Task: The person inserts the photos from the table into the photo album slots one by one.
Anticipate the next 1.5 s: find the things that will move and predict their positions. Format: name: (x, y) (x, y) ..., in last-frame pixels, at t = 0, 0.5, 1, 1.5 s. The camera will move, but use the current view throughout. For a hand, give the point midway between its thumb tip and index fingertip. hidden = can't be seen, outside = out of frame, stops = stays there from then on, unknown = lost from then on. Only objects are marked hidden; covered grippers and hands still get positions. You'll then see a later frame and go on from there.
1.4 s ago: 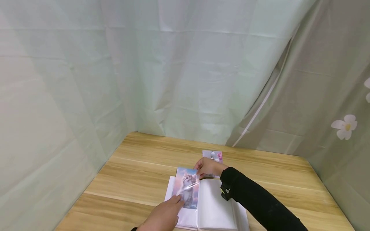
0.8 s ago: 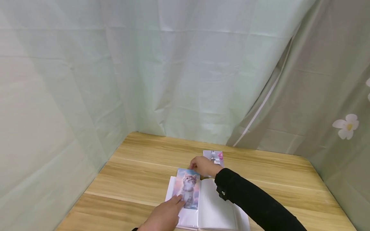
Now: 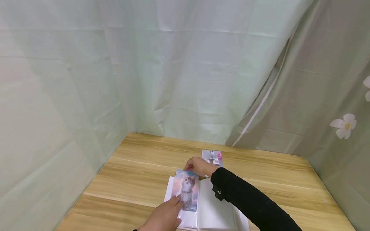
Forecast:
pink and blue kitten photo: (186, 190) (186, 196) (185, 200) hidden
right hand: (181, 172) (180, 176) (179, 180) unknown

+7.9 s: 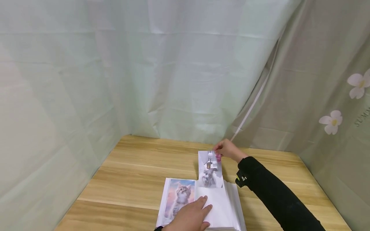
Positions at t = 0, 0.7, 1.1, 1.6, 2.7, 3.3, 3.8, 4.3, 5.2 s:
gray kitten photo with pink flowers: (210, 169) (211, 181) (212, 189) (213, 194) (213, 197) stops
right hand: (208, 153) (207, 164) (208, 171) (208, 175) (200, 177) (201, 180) (200, 180) (201, 179) (220, 185)

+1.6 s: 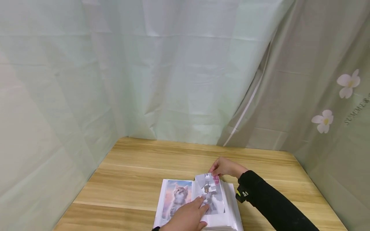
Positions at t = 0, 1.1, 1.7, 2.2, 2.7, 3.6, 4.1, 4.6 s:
right hand: (205, 175) (197, 178) (197, 180) (197, 180) (198, 179) (217, 184) (217, 191) (217, 192)

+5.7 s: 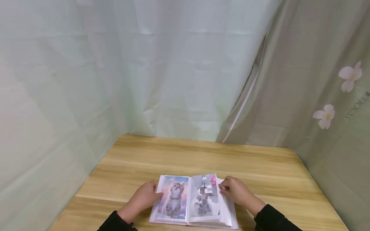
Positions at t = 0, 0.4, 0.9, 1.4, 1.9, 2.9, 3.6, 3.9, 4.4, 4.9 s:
pink and blue kitten photo: (173, 198) (173, 198) (174, 196) (180, 192) hidden hidden hidden hidden hidden hidden
white photo album: (192, 201) (192, 201) (192, 200) (197, 199) (207, 200) (211, 199) (212, 201) (212, 201) (213, 200) hidden
left hand: (154, 194) (152, 194) (152, 188) (164, 182) (185, 180) (211, 197) (207, 202) (208, 203) (198, 200) unknown

